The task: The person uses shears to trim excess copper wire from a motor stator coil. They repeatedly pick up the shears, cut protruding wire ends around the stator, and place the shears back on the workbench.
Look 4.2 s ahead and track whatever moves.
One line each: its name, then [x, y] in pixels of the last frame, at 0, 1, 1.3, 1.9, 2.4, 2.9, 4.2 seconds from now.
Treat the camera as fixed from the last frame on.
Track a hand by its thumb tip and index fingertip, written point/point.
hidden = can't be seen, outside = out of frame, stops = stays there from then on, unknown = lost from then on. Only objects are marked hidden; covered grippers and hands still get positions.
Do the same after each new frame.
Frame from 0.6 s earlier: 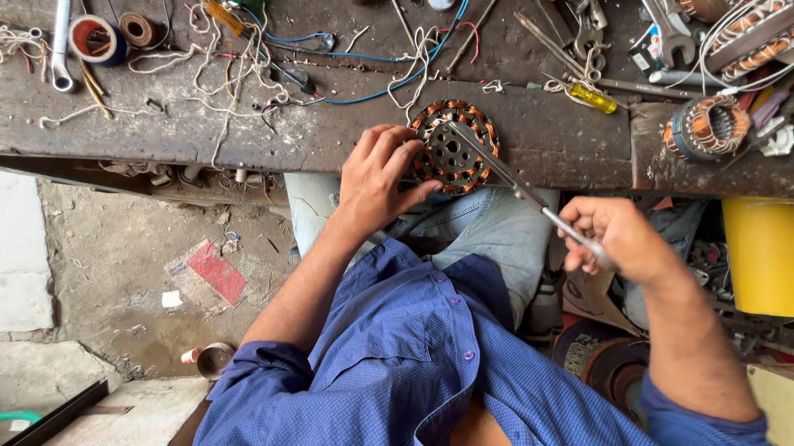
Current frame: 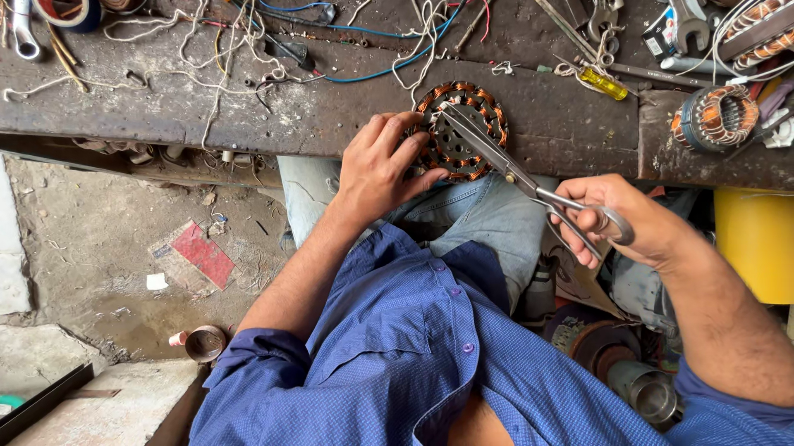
large metal shears: [527, 186] [530, 169] [541, 162] [516, 168] [500, 185] [500, 180] [566, 127]
left hand: [442, 172]/[424, 135] [446, 171]/[426, 133] [446, 170]/[426, 132] [446, 172]/[427, 133] [449, 177]/[431, 134] [450, 181]/[432, 133] [434, 133]/[427, 112]
right hand: [587, 218]/[557, 224] [585, 196]/[575, 205] [583, 194]/[586, 196] [555, 202]/[552, 201] [549, 239]/[515, 220] [518, 225]/[527, 214] [563, 188]/[556, 181]

